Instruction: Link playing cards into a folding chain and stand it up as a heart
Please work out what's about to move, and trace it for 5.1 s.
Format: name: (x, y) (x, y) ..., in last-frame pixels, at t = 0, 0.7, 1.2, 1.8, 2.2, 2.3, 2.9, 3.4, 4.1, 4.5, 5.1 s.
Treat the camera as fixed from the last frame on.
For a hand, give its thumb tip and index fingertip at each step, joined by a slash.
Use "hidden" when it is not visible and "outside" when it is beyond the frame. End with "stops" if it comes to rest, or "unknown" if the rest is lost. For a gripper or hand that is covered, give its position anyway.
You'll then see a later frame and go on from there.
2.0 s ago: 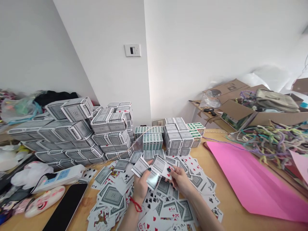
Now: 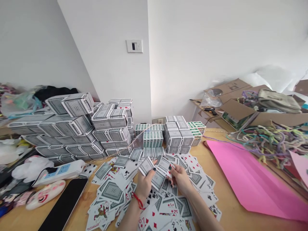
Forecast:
chain of linked playing cards: (154, 171) (153, 168) (154, 168) (155, 170) (153, 167) (151, 166) (155, 169) (156, 169) (155, 168) (155, 168) (161, 171)
left hand: (154, 170)/(156, 163) (153, 167)/(156, 162) (155, 167)/(156, 158) (157, 169)/(156, 159) (154, 167)/(154, 157) (153, 166)/(152, 156) (157, 169)/(158, 160) (160, 169)/(159, 158) (159, 168)/(159, 159) (159, 168)/(160, 159) (141, 156)/(155, 154)
right hand: (168, 166)/(169, 172) (165, 167)/(167, 169) (165, 164)/(167, 170) (167, 165)/(168, 172) (166, 165)/(166, 172) (167, 167)/(165, 172) (166, 165)/(170, 168) (170, 161)/(172, 168) (165, 164)/(168, 168) (170, 160)/(171, 170) (172, 160)/(170, 157)

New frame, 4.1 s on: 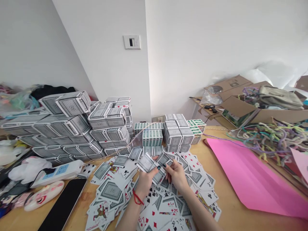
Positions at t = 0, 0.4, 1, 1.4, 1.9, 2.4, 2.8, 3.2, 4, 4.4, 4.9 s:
chain of linked playing cards: (154, 167) (155, 167) (161, 171) (159, 183) (157, 180) (144, 164) stops
red hearts playing card: hidden hidden hidden hidden hidden (171, 160) (170, 161) (167, 160) (168, 163) (166, 163) (165, 165)
left hand: (158, 167)/(159, 158) (159, 167)/(159, 158) (140, 156)/(154, 153) (151, 159)/(161, 155) (146, 155)/(156, 153) (132, 154)/(139, 149) (141, 158)/(141, 154) (141, 159)/(141, 157) (141, 158)/(136, 151) stops
right hand: (164, 163)/(167, 167) (169, 159)/(171, 169) (172, 159)/(170, 156) (166, 163)/(168, 160) (170, 162)/(167, 161) (168, 163)/(172, 155) (169, 162)/(169, 158) (173, 160)/(173, 160) (172, 161)/(170, 159) (169, 163)/(166, 160) (167, 163)/(164, 161)

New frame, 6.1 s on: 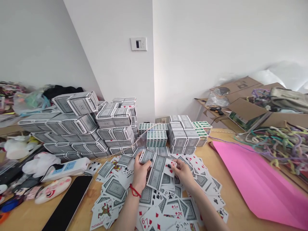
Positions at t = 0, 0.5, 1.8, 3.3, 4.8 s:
left hand: (151, 160)/(145, 152) (151, 160)/(145, 152) (152, 160)/(148, 152) (153, 161)/(149, 154) (159, 165)/(151, 153)
right hand: (170, 164)/(170, 166) (171, 165)/(174, 173) stops

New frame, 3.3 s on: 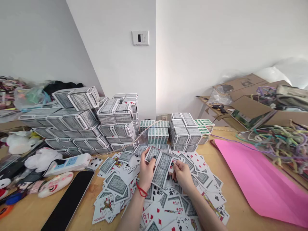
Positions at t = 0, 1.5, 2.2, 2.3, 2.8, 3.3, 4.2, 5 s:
chain of linked playing cards: (160, 166) (162, 163) (162, 164) (164, 165) (167, 167) (163, 163) (167, 163) (167, 159)
left hand: (154, 158)/(151, 151) (161, 162)/(153, 150) (159, 158)/(149, 148) (161, 159)/(150, 149) (166, 163)/(155, 150) (161, 159)/(150, 150) (142, 153)/(156, 149) (166, 164)/(162, 152)
right hand: (171, 162)/(174, 170) (172, 161)/(175, 170) (176, 158)/(174, 168) (176, 158)/(172, 165) (177, 159)/(178, 171) (172, 161)/(169, 169) (177, 158)/(174, 162) (181, 157)/(177, 155)

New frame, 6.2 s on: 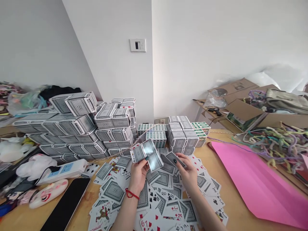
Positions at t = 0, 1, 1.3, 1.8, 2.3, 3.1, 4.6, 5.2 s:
chain of linked playing cards: (148, 155) (146, 154) (149, 155) (150, 156) (149, 154) (155, 156) (159, 159) (160, 159)
six of hearts playing card: (176, 160) (173, 158) (170, 160) (172, 160) (167, 165) (167, 170) (172, 168) (172, 168)
left hand: (147, 160)/(145, 157) (146, 160)/(142, 154) (149, 161)/(145, 154) (149, 162)/(145, 154) (149, 159)/(149, 158) (154, 161)/(155, 164) (160, 168)/(162, 162) (160, 169)/(163, 164)
right hand: (177, 162)/(175, 162) (183, 158)/(174, 156) (175, 165)/(174, 154) (178, 162)/(177, 155) (173, 164)/(170, 160) (170, 165)/(168, 165) (173, 163)/(172, 166) (173, 163)/(172, 166)

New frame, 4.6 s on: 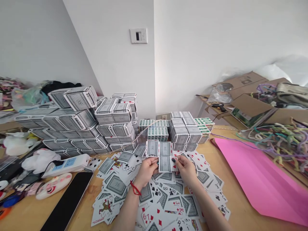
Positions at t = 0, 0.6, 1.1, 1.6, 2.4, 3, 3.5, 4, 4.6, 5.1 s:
chain of linked playing cards: (161, 155) (161, 155) (157, 154) (157, 155) (152, 154) (153, 152) (155, 154) (167, 165) (152, 159) (153, 161)
left hand: (162, 164)/(164, 158) (162, 165)/(164, 160) (160, 161)/(158, 169) (161, 161)/(162, 169) (160, 160)/(161, 161) (163, 162)/(162, 165) (161, 160)/(160, 168) (153, 156)/(162, 154) (148, 154)/(145, 147) (148, 155)/(146, 152)
right hand: (175, 159)/(174, 162) (175, 159)/(174, 162) (173, 160)/(171, 160) (170, 167)/(167, 159) (167, 164)/(164, 164) (162, 171)/(164, 176) (168, 162)/(167, 166) (180, 157)/(178, 161) (173, 161)/(178, 152) (174, 158)/(177, 158)

